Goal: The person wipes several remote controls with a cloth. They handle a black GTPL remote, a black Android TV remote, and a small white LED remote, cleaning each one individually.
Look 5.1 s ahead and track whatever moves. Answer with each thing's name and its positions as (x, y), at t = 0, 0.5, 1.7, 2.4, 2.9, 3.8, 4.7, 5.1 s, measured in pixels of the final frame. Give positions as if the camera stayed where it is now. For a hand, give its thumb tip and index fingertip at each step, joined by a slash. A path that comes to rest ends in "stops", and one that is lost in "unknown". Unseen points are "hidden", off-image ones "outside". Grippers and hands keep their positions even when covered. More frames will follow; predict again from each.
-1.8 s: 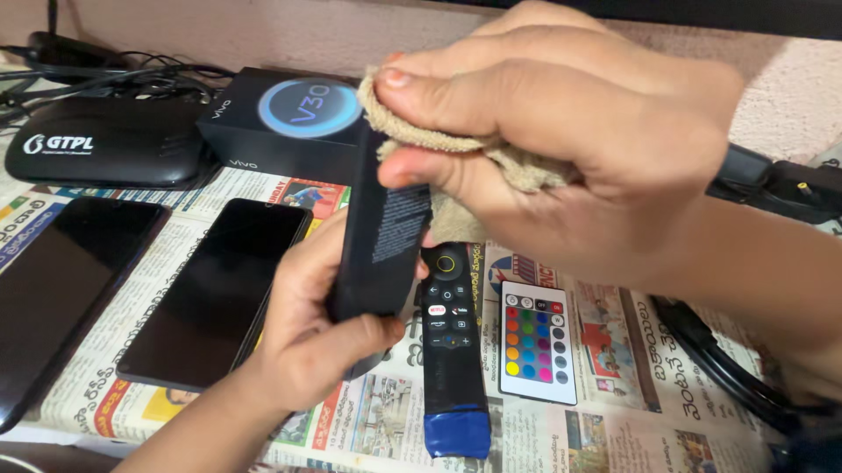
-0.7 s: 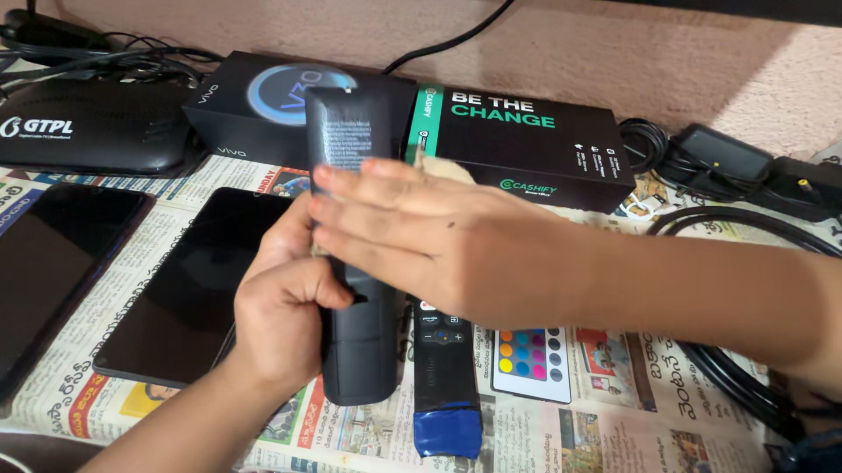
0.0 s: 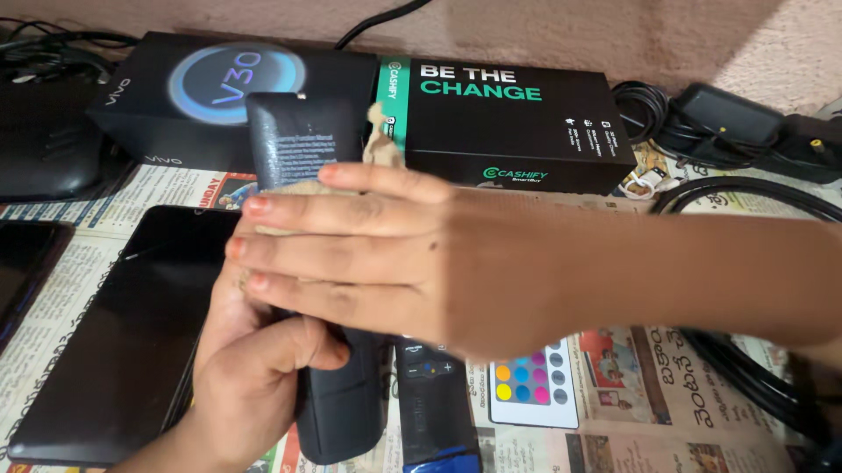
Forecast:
black GTPL remote: (326, 279) (319, 268) (310, 284) (267, 254) (248, 246) (252, 251) (207, 250) (179, 240)
beige cloth: (368, 177) (372, 175) (308, 155) (363, 287) (317, 250) (381, 258) (359, 252) (406, 264)
left hand: (321, 339)/(310, 227) (331, 347)/(320, 192) (288, 368)/(303, 168) (230, 264)/(240, 189) (185, 229)/(197, 176) (148, 219)/(192, 175) (91, 226)/(164, 183) (56, 219)/(134, 191)
right hand: (349, 315)/(253, 285) (379, 295)/(295, 261) (331, 229)/(225, 196) (380, 403)/(298, 397) (351, 322)/(281, 293) (345, 399)/(271, 370) (331, 399)/(249, 381) (402, 423)/(342, 375)

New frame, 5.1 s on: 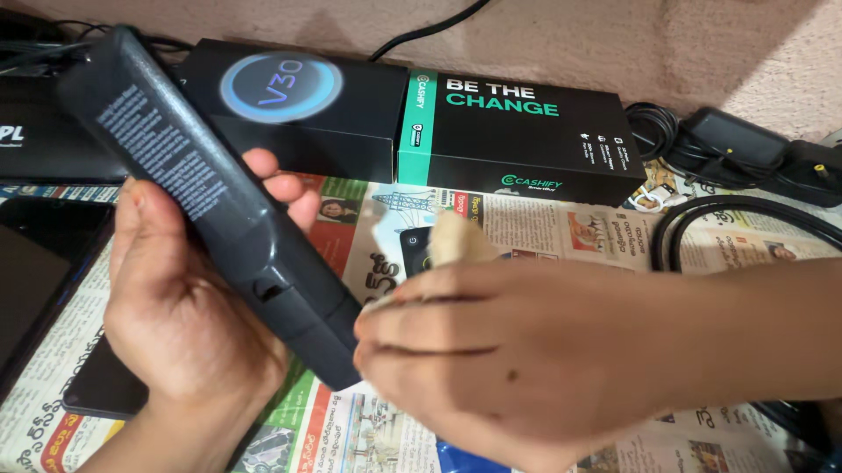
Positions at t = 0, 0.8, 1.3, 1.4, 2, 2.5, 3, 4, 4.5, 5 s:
black GTPL remote: (230, 221) (295, 254) (218, 244) (227, 240) (215, 211) (228, 218) (346, 265) (336, 234) (320, 256) (324, 249)
beige cloth: (447, 256) (388, 267) (408, 286) (425, 293) (396, 273) (477, 213) (491, 161) (473, 144) (307, 206) (377, 107)
left hand: (125, 192)/(194, 172) (229, 199)/(298, 179) (106, 202)/(225, 215) (108, 202)/(218, 196) (118, 192)/(176, 162) (226, 246)/(183, 209) (410, 277)/(360, 175) (364, 288)/(355, 197) (363, 272)/(377, 238) (325, 251)/(335, 169)
right hand: (438, 408)/(382, 358) (390, 374)/(334, 331) (401, 402)/(334, 372) (426, 408)/(358, 368) (371, 348)/(346, 238) (470, 310)/(391, 216) (419, 225)/(392, 97) (522, 100)/(469, 78) (304, 330)/(141, 160) (365, 215)/outside

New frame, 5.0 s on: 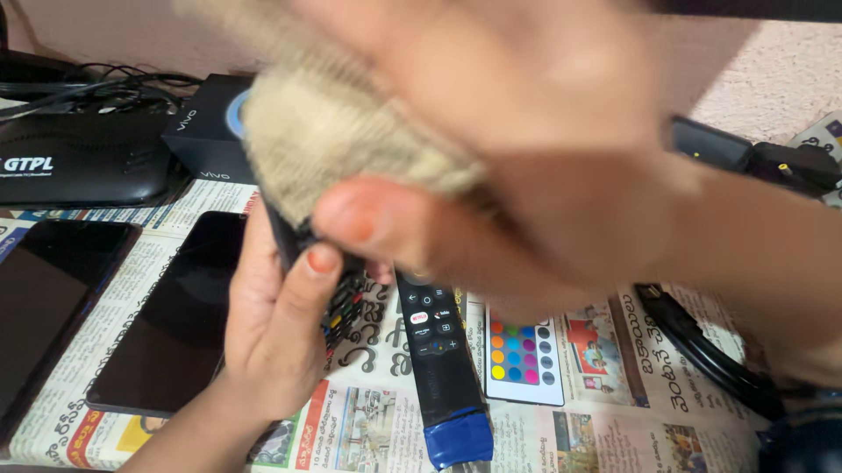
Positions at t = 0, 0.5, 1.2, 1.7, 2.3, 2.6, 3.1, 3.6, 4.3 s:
black GTPL remote: (320, 256) (291, 244) (288, 265) (261, 260) (331, 267) (344, 291) (346, 291) (330, 276) (352, 282)
beige cloth: (342, 131) (336, 165) (301, 176) (290, 176) (376, 156) (258, 185) (319, 186) (438, 191) (370, 198)
left hand: (319, 256)/(328, 189) (263, 254)/(289, 202) (195, 223)/(301, 171) (222, 200)/(276, 166) (243, 227)/(347, 224) (229, 257)/(271, 192) (249, 237)/(379, 253) (258, 226)/(368, 241) (283, 225)/(375, 240)
right hand: (337, 209)/(258, 26) (333, 260)/(250, 257) (356, 295)/(255, 237) (368, 263)/(334, 276) (383, 137)/(357, 99) (341, 335)/(258, 216) (391, 231)/(300, 165) (437, 167)/(362, 113) (339, 231)/(273, 193)

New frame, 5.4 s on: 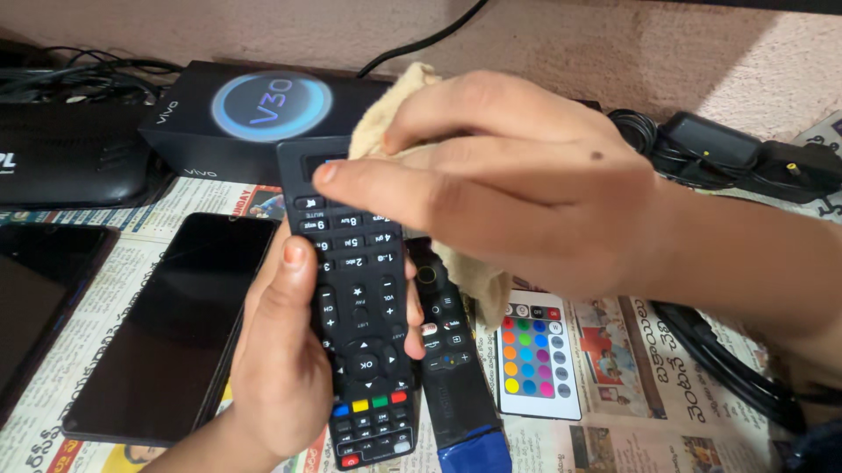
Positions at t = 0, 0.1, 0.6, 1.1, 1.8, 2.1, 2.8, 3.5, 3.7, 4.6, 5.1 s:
black GTPL remote: (357, 300) (354, 300) (357, 305) (354, 301) (349, 300) (342, 297) (351, 299) (278, 280) (318, 281) (273, 342) (228, 261)
beige cloth: (428, 184) (446, 204) (354, 189) (350, 206) (427, 249) (386, 275) (356, 254) (432, 231) (531, 163) (492, 345) (490, 299)
left hand: (286, 242)/(377, 238) (286, 235)/(372, 237) (219, 262)/(356, 191) (224, 284)/(380, 226) (204, 266)/(366, 210) (187, 264)/(332, 189) (209, 273)/(343, 197) (236, 274)/(270, 210) (354, 288)/(294, 209) (306, 279)/(302, 222) (207, 319)/(139, 229)
right hand: (423, 241)/(354, 180) (454, 233)/(379, 165) (377, 299)/(325, 221) (377, 243)/(326, 194) (431, 308)/(370, 266) (401, 401)/(380, 360) (414, 350)/(358, 281) (495, 341)/(438, 277) (539, 99)/(464, 49) (441, 350)/(363, 236) (421, 313)/(395, 196)

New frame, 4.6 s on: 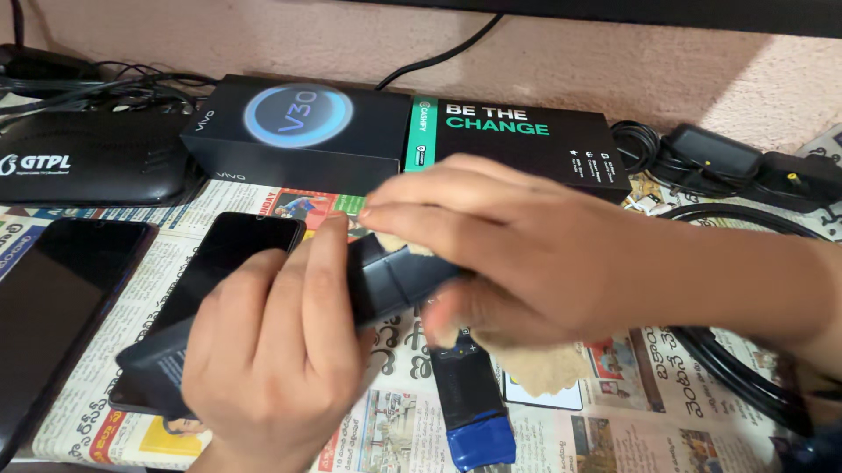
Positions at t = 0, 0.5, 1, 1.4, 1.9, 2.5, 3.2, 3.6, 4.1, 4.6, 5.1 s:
black GTPL remote: (300, 315) (263, 247) (224, 244) (272, 228) (272, 227) (332, 254) (378, 269) (371, 278) (367, 265) (339, 263) (337, 275)
beige cloth: (493, 322) (494, 286) (457, 318) (395, 297) (435, 285) (396, 268) (374, 206) (366, 148) (342, 145) (379, 241) (376, 244)
left hand: (329, 263)/(326, 213) (252, 281)/(199, 209) (107, 227)/(272, 222) (217, 210)/(299, 195) (208, 204)/(314, 198) (239, 228)/(340, 215) (254, 230)/(399, 214) (233, 256)/(365, 190) (260, 256)/(382, 211) (400, 277)/(366, 211) (386, 302)/(341, 189)
right hand: (448, 328)/(379, 223) (430, 298)/(407, 192) (424, 284)/(354, 211) (336, 302)/(286, 278) (432, 400)/(369, 390) (389, 290)/(335, 256) (400, 250)/(342, 237) (409, 256)/(363, 223) (379, 195)/(312, 153) (443, 256)/(369, 232) (426, 298)/(383, 263)

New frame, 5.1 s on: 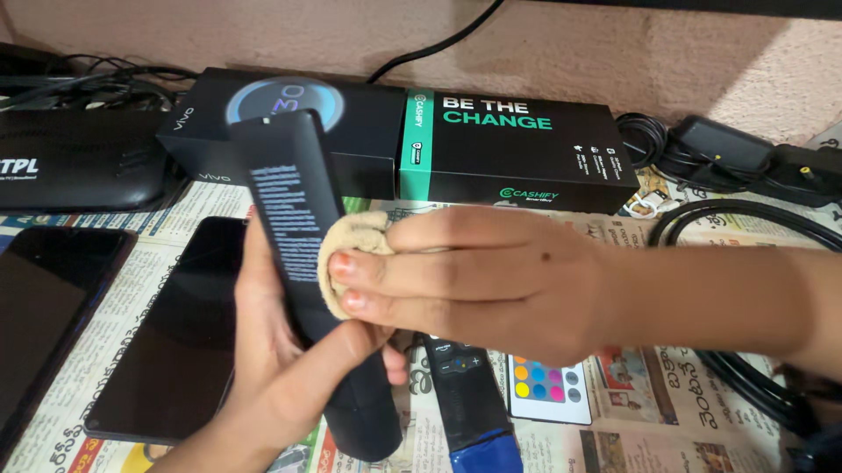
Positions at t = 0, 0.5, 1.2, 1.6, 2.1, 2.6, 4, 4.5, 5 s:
black GTPL remote: (320, 289) (318, 277) (298, 307) (320, 326) (324, 313) (291, 287) (323, 306) (348, 337) (320, 346)
beige cloth: (362, 256) (358, 268) (284, 237) (302, 244) (331, 123) (358, 177) (429, 334) (542, 239) (559, 247)
left hand: (375, 317)/(322, 192) (391, 323)/(325, 212) (261, 399)/(325, 271) (252, 408)/(360, 267) (266, 394)/(377, 229) (237, 359)/(327, 172) (290, 285)/(318, 205) (362, 282)/(322, 273) (358, 303)/(303, 261)
right hand: (419, 312)/(370, 281) (400, 311)/(346, 295) (356, 336)/(266, 301) (396, 323)/(338, 266) (373, 273)/(254, 158) (399, 266)/(357, 210) (518, 396)/(439, 336) (606, 198)/(496, 186) (581, 204)/(498, 177)

